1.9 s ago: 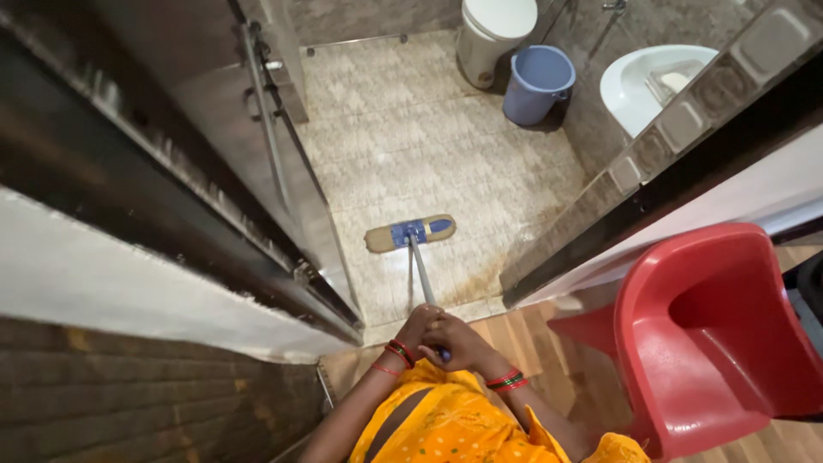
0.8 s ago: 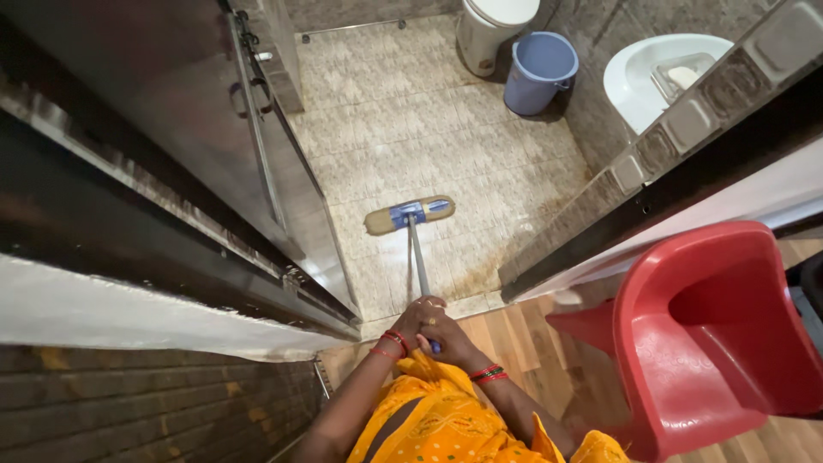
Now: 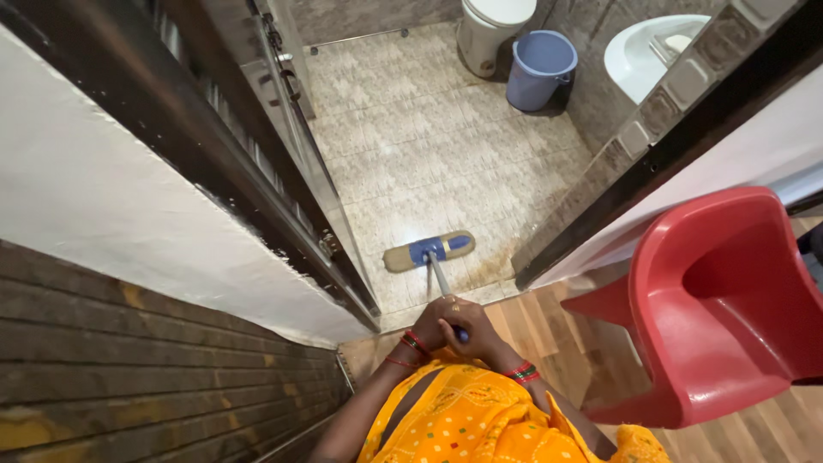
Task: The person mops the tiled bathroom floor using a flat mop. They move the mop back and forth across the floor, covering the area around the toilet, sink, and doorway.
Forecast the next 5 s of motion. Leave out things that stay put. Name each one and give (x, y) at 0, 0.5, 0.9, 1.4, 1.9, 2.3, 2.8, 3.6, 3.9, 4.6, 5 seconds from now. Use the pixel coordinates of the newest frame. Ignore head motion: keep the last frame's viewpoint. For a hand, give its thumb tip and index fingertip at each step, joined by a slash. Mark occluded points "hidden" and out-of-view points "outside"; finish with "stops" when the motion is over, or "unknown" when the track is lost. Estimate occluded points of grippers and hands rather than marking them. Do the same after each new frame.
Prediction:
flat mop with blue and tan head and grey handle: (430, 253) (440, 268) (450, 212) (463, 199) (479, 248) (476, 238) (456, 186) (479, 258) (473, 259) (449, 201) (463, 240)
left hand: (465, 327)/(466, 321) (472, 340)/(471, 338) (475, 289)/(476, 283) (506, 287)/(503, 278) (528, 314)/(520, 303) (528, 315)/(523, 311) (493, 284)/(490, 284) (535, 323)/(527, 318) (539, 332)/(532, 324) (491, 315)/(489, 304) (524, 310)/(513, 308)
right hand: (442, 323)/(450, 328) (445, 335)/(450, 336) (459, 296)/(465, 295) (498, 296)/(502, 295) (515, 317)/(529, 315) (520, 324)/(529, 325) (484, 295)/(490, 297) (523, 324)/(530, 323) (526, 339)/(537, 338) (485, 326)/(490, 323) (514, 317)/(524, 317)

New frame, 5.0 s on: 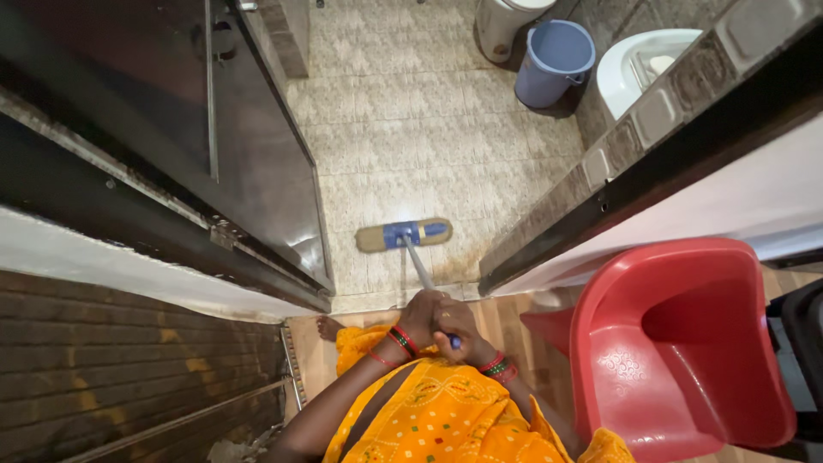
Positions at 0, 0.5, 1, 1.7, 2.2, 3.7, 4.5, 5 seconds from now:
flat mop with blue and tan head and grey handle: (405, 237) (412, 225) (400, 179) (400, 251) (398, 212) (392, 207) (398, 177) (406, 218)
left hand: (455, 323)/(446, 318) (455, 324)/(453, 314) (422, 292)/(426, 287) (451, 333)/(443, 322) (444, 309)/(445, 301) (434, 300)/(433, 288) (428, 269)/(431, 270) (430, 300)/(437, 280)
right hand: (431, 333)/(444, 334) (442, 346)/(443, 335) (413, 325)/(415, 316) (441, 354)/(445, 345) (428, 327)/(432, 318) (411, 314)/(418, 303) (414, 306)/(417, 291) (421, 315)/(427, 305)

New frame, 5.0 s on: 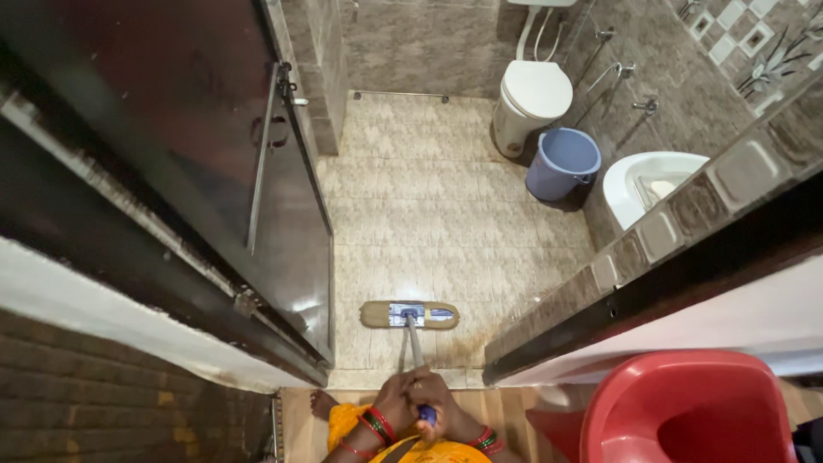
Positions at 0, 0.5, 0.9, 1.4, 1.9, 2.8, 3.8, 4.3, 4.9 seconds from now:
flat mop with blue and tan head and grey handle: (409, 316) (418, 282) (421, 254) (424, 326) (424, 327) (435, 281) (438, 283) (439, 277) (417, 327)
left hand: (425, 403)/(434, 382) (418, 387)/(425, 357) (426, 363)/(429, 364) (432, 404)/(440, 384) (435, 427)/(434, 386) (435, 375)/(439, 353) (437, 388)/(445, 361) (434, 360)/(440, 362) (440, 403)/(442, 393)
right hand: (414, 423)/(421, 412) (397, 402)/(408, 389) (404, 395)/(403, 386) (412, 428)/(420, 416) (415, 453)/(426, 437) (407, 410)/(421, 404) (418, 397)/(420, 395) (416, 412)/(418, 409) (418, 406)/(430, 411)

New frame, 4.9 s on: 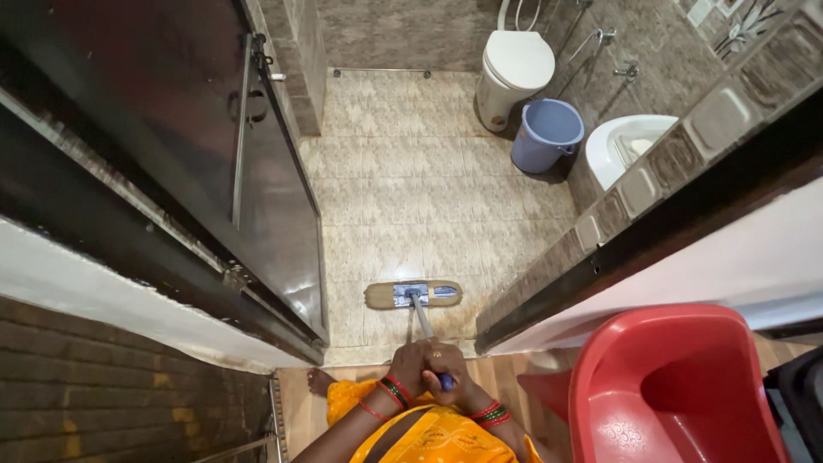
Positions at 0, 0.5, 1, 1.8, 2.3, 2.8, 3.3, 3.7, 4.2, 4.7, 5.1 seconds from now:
flat mop with blue and tan head and grey handle: (414, 296) (419, 248) (419, 246) (401, 284) (403, 230) (400, 284) (398, 286) (393, 243) (399, 265) (405, 285) (404, 260)
left hand: (440, 368)/(441, 358) (432, 344)/(432, 334) (436, 346)/(431, 336) (426, 379)/(430, 362) (420, 326)/(423, 320) (417, 371)/(421, 362) (427, 402)/(429, 377) (423, 352)/(421, 318) (416, 376)/(415, 350) (424, 393)/(425, 380) (423, 357)/(427, 348)
right hand: (420, 371)/(432, 375) (412, 359)/(418, 360) (410, 373)/(409, 368) (420, 405)/(426, 400) (407, 361)/(401, 336) (408, 394)/(392, 380) (414, 408)/(394, 401) (406, 367)/(393, 337) (398, 385)/(384, 357) (407, 385)/(401, 376) (410, 361)/(404, 355)

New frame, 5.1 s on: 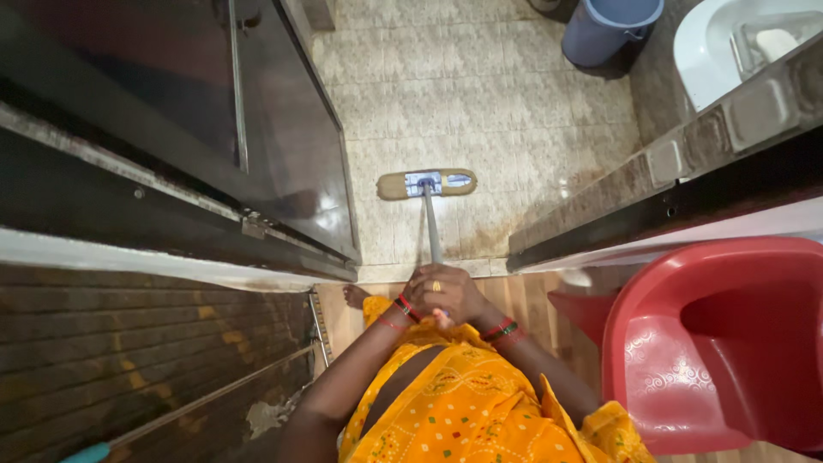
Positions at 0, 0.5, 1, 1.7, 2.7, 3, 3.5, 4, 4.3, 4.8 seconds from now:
flat mop with blue and tan head and grey handle: (427, 186) (427, 143) (416, 231) (413, 184) (418, 231) (417, 231) (425, 172) (426, 150) (421, 224) (413, 247)
left hand: (447, 287)/(451, 277) (445, 282)/(450, 268) (455, 326)/(457, 313) (453, 294)/(458, 283) (443, 312)/(447, 301) (449, 315)/(448, 298) (448, 286)/(453, 263) (444, 271)/(449, 253) (433, 306)/(437, 294) (451, 333)/(452, 321)
right hand: (429, 308)/(423, 300) (428, 305)/(414, 280) (436, 345)/(426, 316) (436, 333)/(427, 313) (420, 327)/(411, 316) (425, 354)/(423, 344) (426, 307)/(414, 281) (424, 313)/(413, 277) (422, 334)/(409, 311) (429, 367)/(436, 364)

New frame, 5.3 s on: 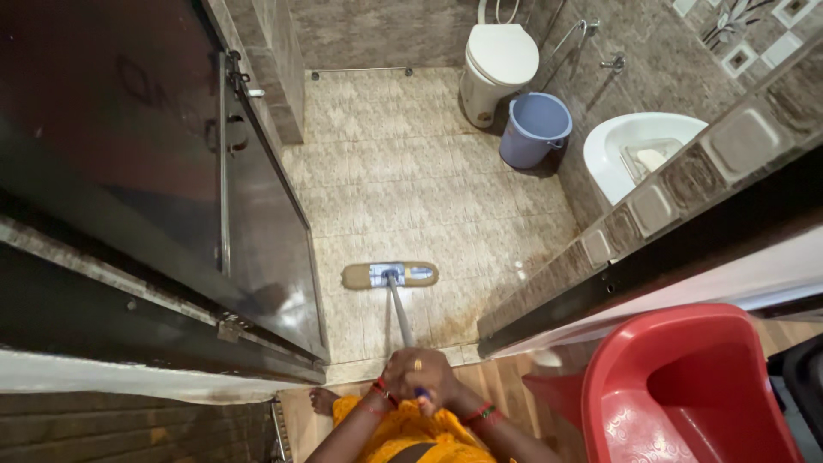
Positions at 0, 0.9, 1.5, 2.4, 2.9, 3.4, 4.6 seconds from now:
flat mop with blue and tan head and grey handle: (391, 277) (386, 333) (380, 300) (390, 284) (389, 310) (387, 237) (396, 301)
left hand: (423, 363)/(429, 348) (426, 407)/(427, 397) (423, 388)/(425, 373) (422, 384)/(424, 367) (430, 403)/(427, 386) (411, 351)/(411, 333) (447, 420)/(437, 410)
right hand: (417, 400)/(413, 391) (409, 431)/(409, 420) (399, 419)/(404, 407) (403, 408)/(392, 393) (403, 423)/(413, 414) (392, 377)/(395, 363) (428, 443)/(432, 434)

